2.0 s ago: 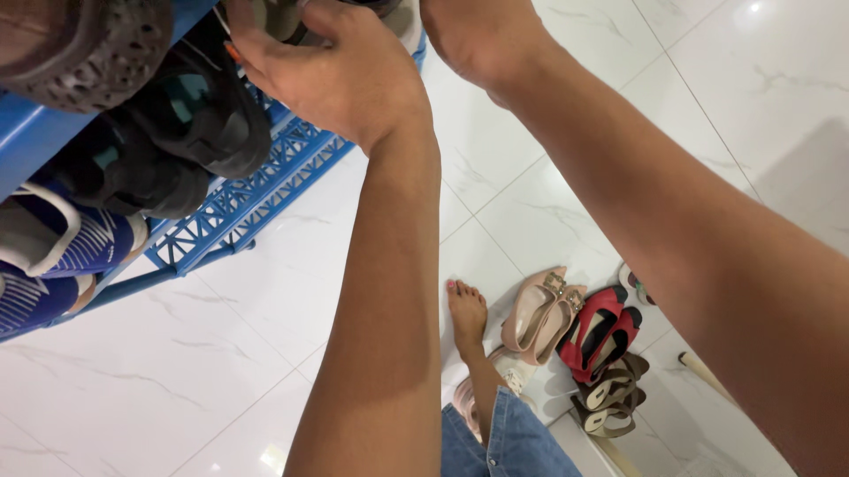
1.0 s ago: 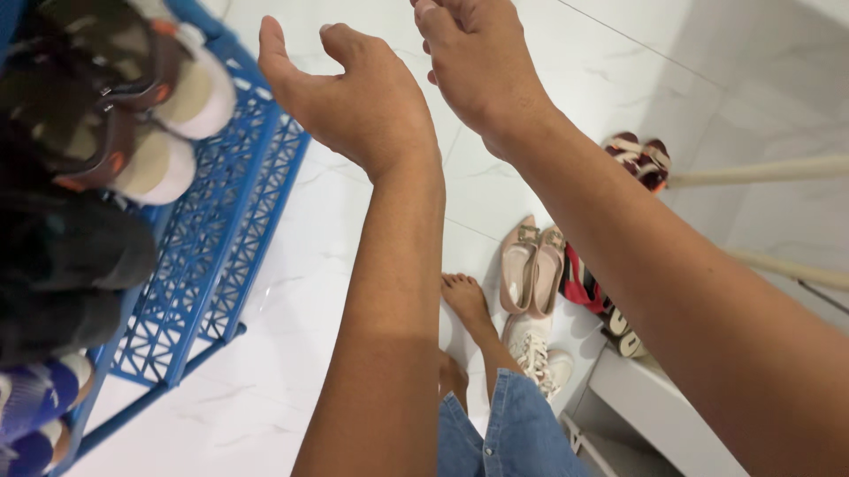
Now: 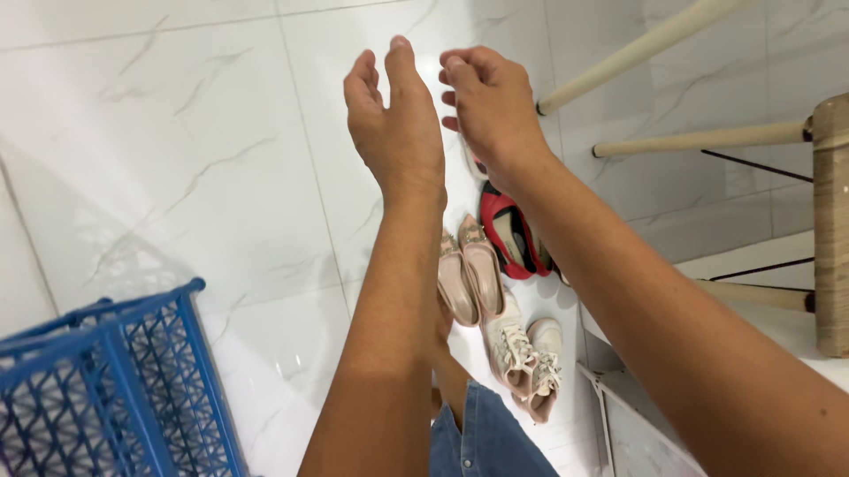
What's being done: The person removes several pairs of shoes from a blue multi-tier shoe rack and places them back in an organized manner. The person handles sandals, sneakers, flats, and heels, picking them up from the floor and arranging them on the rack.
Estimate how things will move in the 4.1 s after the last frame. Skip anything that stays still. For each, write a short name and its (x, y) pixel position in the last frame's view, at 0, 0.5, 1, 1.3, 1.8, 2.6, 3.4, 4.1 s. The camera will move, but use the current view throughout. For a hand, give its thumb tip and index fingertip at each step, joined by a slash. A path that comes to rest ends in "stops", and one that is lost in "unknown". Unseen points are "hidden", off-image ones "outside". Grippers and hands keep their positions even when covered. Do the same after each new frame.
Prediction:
maroon sandal with beige straps (left shoe): (478, 127) (478, 127) (478, 127) (423, 138) (410, 134) (393, 124) (284, 138) (154, 279)
maroon sandal with beige straps (right shoe): (507, 121) (507, 121) (507, 121) (440, 135) (426, 132) (414, 116) (308, 100) (154, 236)
left hand: (397, 45)/(370, 53) (458, 87)/(442, 83) (419, 129)/(397, 128) (435, 146)/(391, 136) (415, 156)/(392, 141) (390, 163)/(380, 146) (322, 199)/(312, 183) (242, 305)/(225, 282)
right hand: (453, 63)/(439, 65) (507, 100)/(497, 104) (479, 126)/(485, 122) (464, 127)/(476, 116) (463, 137)/(465, 118) (460, 140)/(450, 127) (406, 143)/(395, 127) (327, 205)/(308, 192)

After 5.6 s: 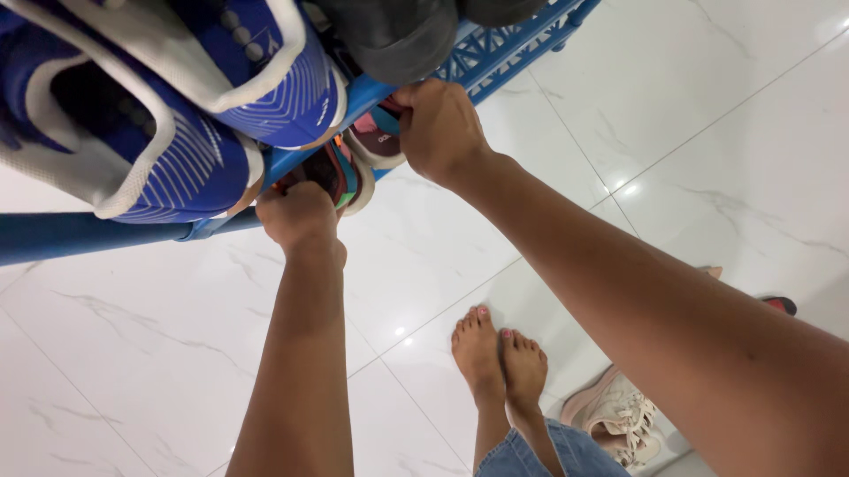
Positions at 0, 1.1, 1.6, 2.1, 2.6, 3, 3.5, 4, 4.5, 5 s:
maroon sandal with beige straps (left shoe): (332, 175) (335, 172) (292, 227) stops
maroon sandal with beige straps (right shoe): (377, 133) (368, 138) (331, 202) stops
left hand: (304, 181)/(291, 158) (297, 155)/(289, 152) (516, 165)/(479, 133) unknown
right hand: (414, 110)/(394, 110) (386, 152)/(383, 128) (687, 114)/(626, 77) unknown

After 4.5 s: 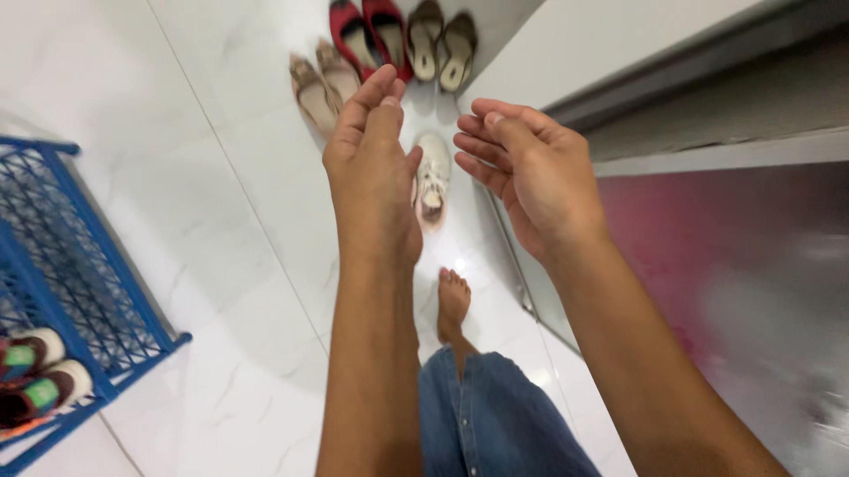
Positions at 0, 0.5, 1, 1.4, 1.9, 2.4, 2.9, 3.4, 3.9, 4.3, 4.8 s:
white sneaker (left shoe): (372, 149) (372, 149) (372, 149) (380, 174) (380, 179) (385, 176) (362, 190) (280, 203) outside outside outside
white sneaker (right shoe): (431, 179) (431, 179) (431, 179) (393, 186) (398, 190) (408, 182) (392, 179) (310, 162) outside outside outside
left hand: (388, 104)/(390, 71) (391, 181)/(393, 173) (388, 183)/(371, 184) (394, 186)/(387, 187) (392, 193)/(379, 194) (395, 204)/(384, 192) (382, 237)/(368, 225) (344, 254)/(315, 244) (173, 279)/(138, 280) (50, 292)/(25, 294) outside
right hand: (500, 118)/(478, 110) (441, 181)/(441, 179) (425, 188)/(439, 179) (424, 199)/(432, 198) (431, 207)/(432, 205) (439, 213)/(438, 201) (428, 223)/(431, 211) (395, 203)/(388, 182) (211, 180)/(189, 152) (76, 187)/(51, 159) outside

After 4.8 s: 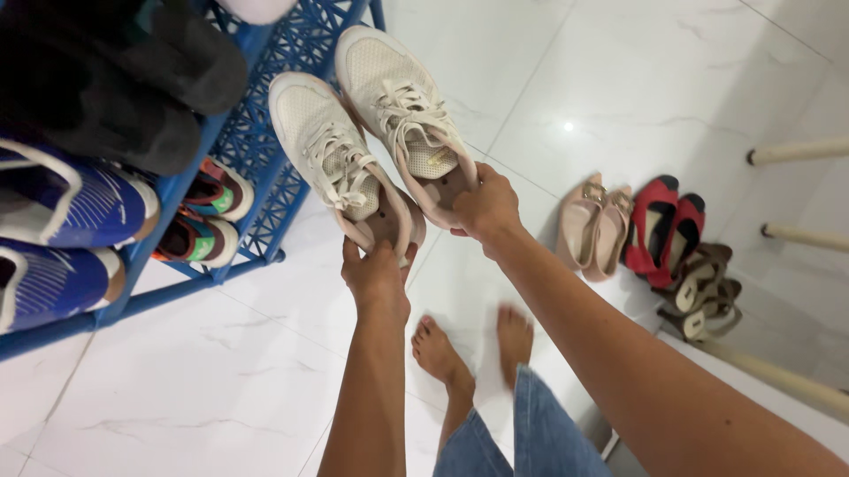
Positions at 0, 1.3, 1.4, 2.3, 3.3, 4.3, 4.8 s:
white sneaker (left shoe): (340, 166) (268, 150) (263, 152) (278, 132) (242, 141) stops
white sneaker (right shoe): (407, 126) (295, 90) (288, 94) (291, 87) (224, 32) stops
left hand: (387, 245)/(362, 224) (268, 158)/(250, 157) (261, 159)/(236, 154) (236, 116)/(240, 131) unknown
right hand: (462, 200)/(461, 169) (309, 100)/(312, 87) (299, 99)/(303, 85) (277, 57)/(288, 48) unknown

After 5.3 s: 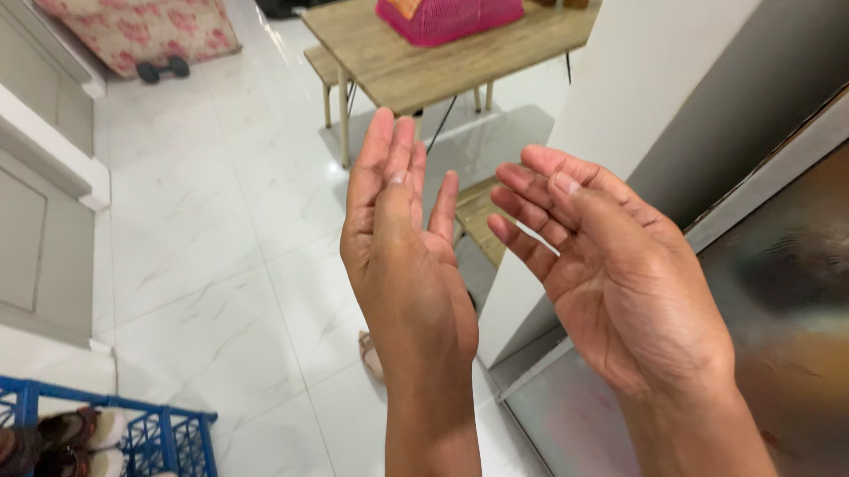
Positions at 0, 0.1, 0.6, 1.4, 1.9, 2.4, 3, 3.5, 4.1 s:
pink pointed flat with jeweled buckle (left shoe): (371, 355) (371, 355) (371, 355) (371, 355) (371, 355) (384, 366) (367, 361) (306, 312) (46, 319)
pink pointed flat with jeweled buckle (right shoe): (399, 351) (399, 351) (399, 351) (399, 351) (399, 351) (398, 357) (380, 350) (326, 297) (118, 270)
left hand: (396, 176)/(381, 115) (402, 187)/(393, 130) (366, 243)/(362, 211) (377, 348)/(375, 340) (391, 365)/(381, 370) (398, 378)/(394, 383) (389, 388)/(384, 388) (339, 344)/(333, 342) (176, 361)/(161, 354)
right hand: (573, 177)/(530, 159) (563, 186)/(527, 171) (437, 239)/(424, 231) (416, 342)/(416, 341) (413, 359)/(421, 358) (410, 367)/(417, 368) (405, 372)/(407, 367) (362, 327)/(367, 318) (226, 317)/(235, 294)

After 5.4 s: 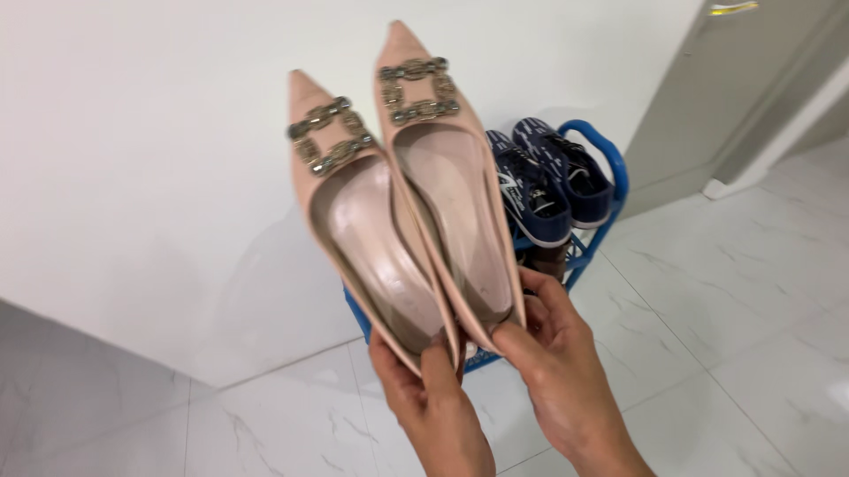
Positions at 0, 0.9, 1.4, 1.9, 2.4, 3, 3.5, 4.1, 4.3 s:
pink pointed flat with jeweled buckle (left shoe): (371, 225) (375, 246) (457, 237) (593, 294) (680, 371) (569, 427) (506, 435) (437, 439) (417, 432)
pink pointed flat with jeweled buckle (right shoe): (448, 186) (459, 213) (555, 223) (703, 323) (806, 428) (626, 449) (537, 446) (462, 432) (441, 424)
left hand: (432, 341)/(388, 301) (470, 359)/(416, 327) (528, 358)/(481, 320) (625, 423)/(593, 371) outside/(664, 444) outside outside/(496, 470) outside/(442, 471) (432, 468)/(426, 463)
right hand: (490, 316)/(497, 273) (524, 341)/(517, 289) (588, 358)/(586, 307) (687, 454)/(701, 418) outside outside outside (470, 474)/(478, 463) (451, 460)/(458, 450)

